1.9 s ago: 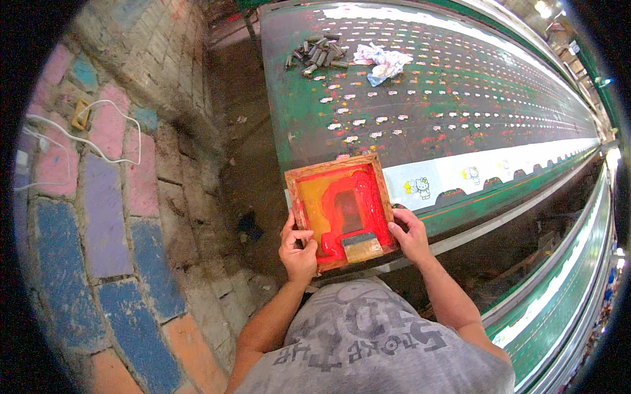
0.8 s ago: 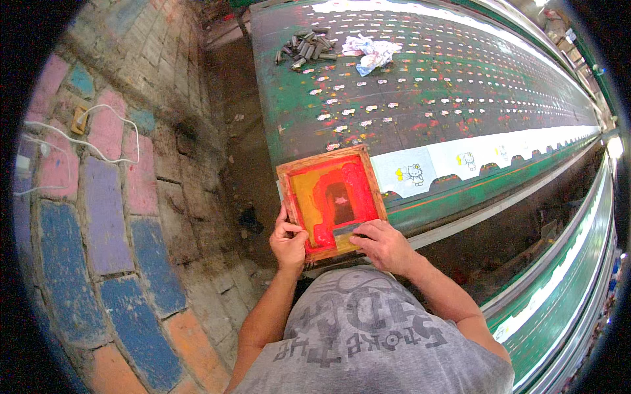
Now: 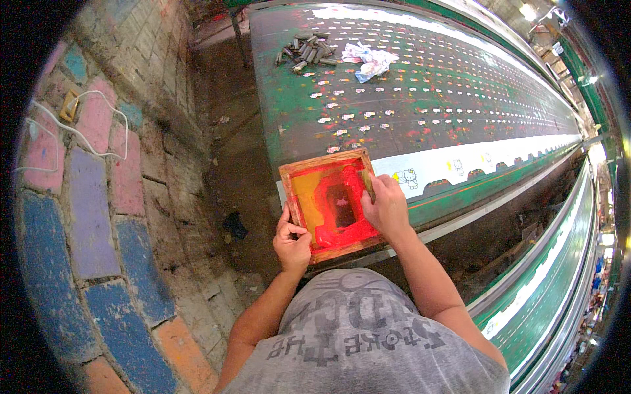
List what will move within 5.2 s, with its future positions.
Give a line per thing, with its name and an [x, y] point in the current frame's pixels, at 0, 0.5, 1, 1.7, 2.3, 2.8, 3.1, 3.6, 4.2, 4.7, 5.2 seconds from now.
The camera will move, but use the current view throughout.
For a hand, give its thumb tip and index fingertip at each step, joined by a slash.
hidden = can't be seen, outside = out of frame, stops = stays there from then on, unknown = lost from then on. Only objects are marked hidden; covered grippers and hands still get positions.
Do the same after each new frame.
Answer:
wooden printing screen with red ink: [332, 206] [332, 207] [330, 204] [330, 204] [353, 197] [401, 188] [394, 187] [395, 186] [397, 188] [405, 184] [405, 184]
small wooden squeegee: [368, 184] [353, 178] [331, 180] [344, 239] [369, 232] [412, 218] [420, 215] [415, 213] [408, 171] [420, 211] [427, 211]
left hand: [307, 232]/[303, 233] [307, 232]/[302, 234] [299, 231]/[296, 232] [299, 230]/[300, 230] [322, 223]/[323, 225] [366, 213]/[367, 212] [366, 213]/[365, 212] [368, 211]/[368, 210] [370, 210]/[371, 208] [505, 242]/[516, 235] [582, 296]/[572, 286]
right hand: [367, 195]/[368, 176] [358, 188]/[355, 172] [340, 189]/[328, 179] [352, 253]/[339, 238] [400, 224]/[400, 209] [442, 210]/[442, 200] [433, 229]/[430, 220] [422, 220]/[413, 212] [419, 178]/[406, 168] [427, 225]/[416, 213] [439, 219]/[437, 208]

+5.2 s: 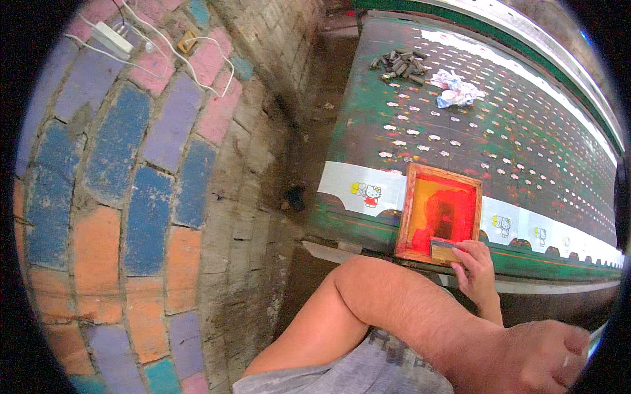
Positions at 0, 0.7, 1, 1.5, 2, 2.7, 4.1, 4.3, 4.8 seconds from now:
wooden printing screen with red ink: [440, 216] [438, 216] [436, 213] [491, 229] [481, 228] [486, 229] [502, 230] [518, 234] [532, 240]
small wooden squeegee: [446, 250] [439, 253] [439, 253] [498, 258] [499, 259] [501, 252] [504, 264] [520, 268] [532, 268]
right hand: [455, 266]/[456, 251] [448, 272]/[448, 259] [450, 267]/[447, 255] [503, 269]/[504, 260] [506, 269]/[507, 262] [508, 258]/[502, 248] [522, 268]/[526, 258] [534, 271]/[538, 261] [550, 273]/[553, 265]

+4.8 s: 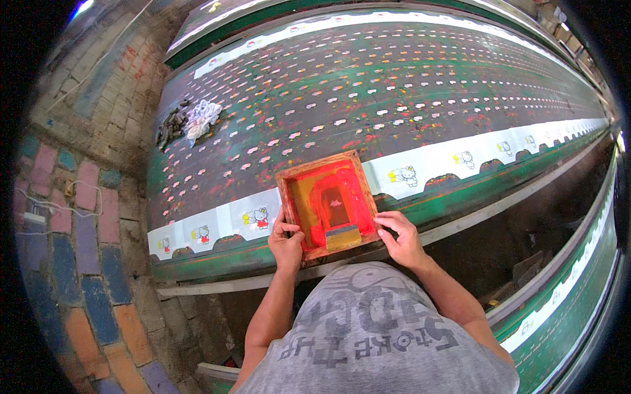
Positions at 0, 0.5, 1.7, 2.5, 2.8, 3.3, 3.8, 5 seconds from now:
wooden printing screen with red ink: [329, 206] [327, 205] [333, 207] [388, 188] [402, 185] [396, 187] [399, 185] [403, 182]
small wooden squeegee: [343, 237] [340, 240] [342, 236] [404, 219] [415, 215] [415, 216] [410, 185] [417, 212]
left hand: [300, 233]/[296, 231] [299, 233]/[294, 233] [307, 233]/[305, 234] [358, 215]/[359, 215] [371, 213]/[369, 212] [371, 213]/[370, 212] [375, 211]/[374, 211] [384, 209]/[385, 212]
right hand: [380, 231]/[376, 220] [350, 251]/[339, 238] [357, 244]/[338, 234] [431, 216]/[429, 205] [447, 213]/[445, 202] [423, 225]/[415, 213] [422, 185]/[408, 180] [415, 220]/[415, 190]

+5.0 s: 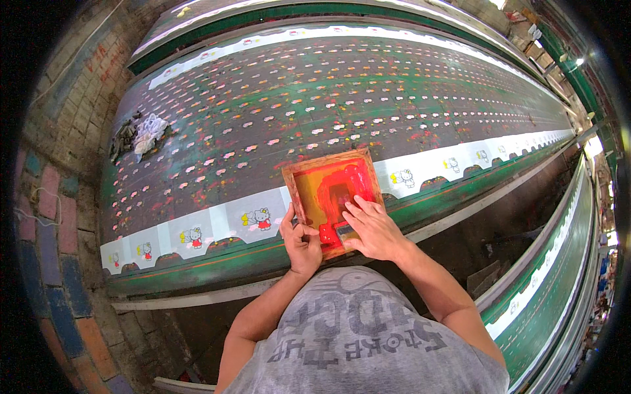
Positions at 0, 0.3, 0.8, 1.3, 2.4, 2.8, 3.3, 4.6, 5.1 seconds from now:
wooden printing screen with red ink: [334, 204] [335, 205] [351, 200] [395, 188] [393, 191] [395, 187] [398, 187] [447, 172] [441, 173]
small wooden squeegee: [348, 234] [350, 236] [368, 230] [409, 213] [414, 215] [405, 176] [416, 210] [458, 195] [465, 191]
left hand: [315, 230]/[314, 235] [315, 232]/[315, 235] [326, 225]/[329, 229] [371, 212]/[374, 212] [372, 215]/[372, 214] [372, 213]/[373, 211] [375, 211]/[377, 210] [427, 194]/[430, 192] [427, 194]/[430, 192]
right hand: [346, 243]/[347, 212] [343, 237]/[345, 211] [397, 223]/[396, 209] [433, 207]/[431, 196] [422, 214]/[412, 210] [414, 180]/[403, 175] [426, 215]/[414, 207] [475, 192]/[472, 182] [470, 202]/[466, 194]

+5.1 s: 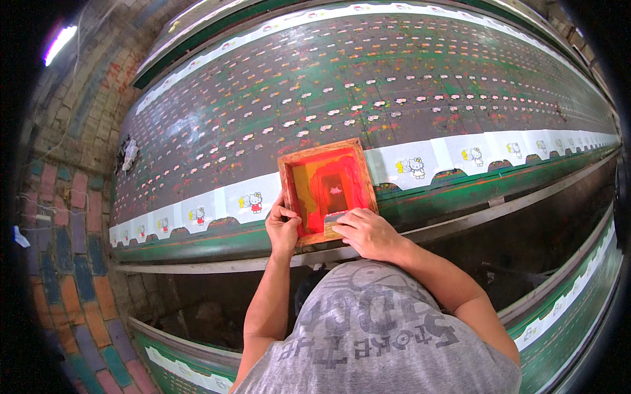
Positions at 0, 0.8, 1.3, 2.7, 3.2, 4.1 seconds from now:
wooden printing screen with red ink: [327, 192] [333, 192] [332, 194] [409, 177] stops
small wooden squeegee: [338, 225] [335, 176] [338, 216] [422, 208] [422, 202] [416, 183]
left hand: [298, 219]/[293, 218] [305, 218]/[302, 218] [305, 218]/[303, 219] [375, 204]/[374, 203] [377, 204]/[376, 204] [380, 203]/[381, 203]
right hand: [345, 241]/[336, 228] [348, 179]/[333, 172] [351, 222]/[333, 213] [454, 204]/[453, 192] [432, 210]/[420, 202] [428, 188]/[413, 179]

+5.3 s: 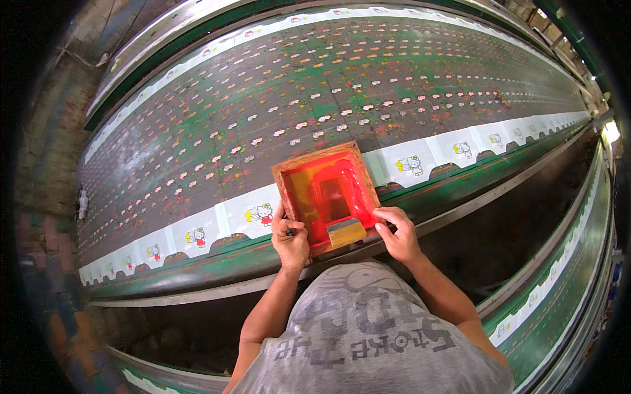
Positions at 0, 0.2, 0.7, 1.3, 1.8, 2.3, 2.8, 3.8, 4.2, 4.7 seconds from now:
wooden printing screen with red ink: [327, 200] [336, 197] [332, 198] [338, 198] [338, 199] [339, 197] [369, 187] [401, 175] stops
small wooden squeegee: [346, 232] [353, 229] [351, 229] [351, 213] [345, 204] [351, 230] [388, 219] [423, 202] [428, 178] [419, 185]
left hand: [301, 228]/[300, 228] [308, 227]/[305, 226] [307, 227]/[303, 227] [314, 224]/[311, 224] [308, 218]/[307, 215] [314, 226]/[310, 210] [342, 217]/[344, 208] [379, 204]/[377, 201] [382, 205]/[381, 203] [381, 196]/[377, 186]
right hand: [377, 225]/[375, 213] [389, 223]/[387, 211] [366, 244]/[359, 231] [363, 212]/[349, 209] [361, 206]/[342, 199] [363, 239]/[352, 228] [416, 210]/[414, 199] [435, 209]/[425, 201] [435, 191]/[433, 177] [430, 189]/[422, 179]

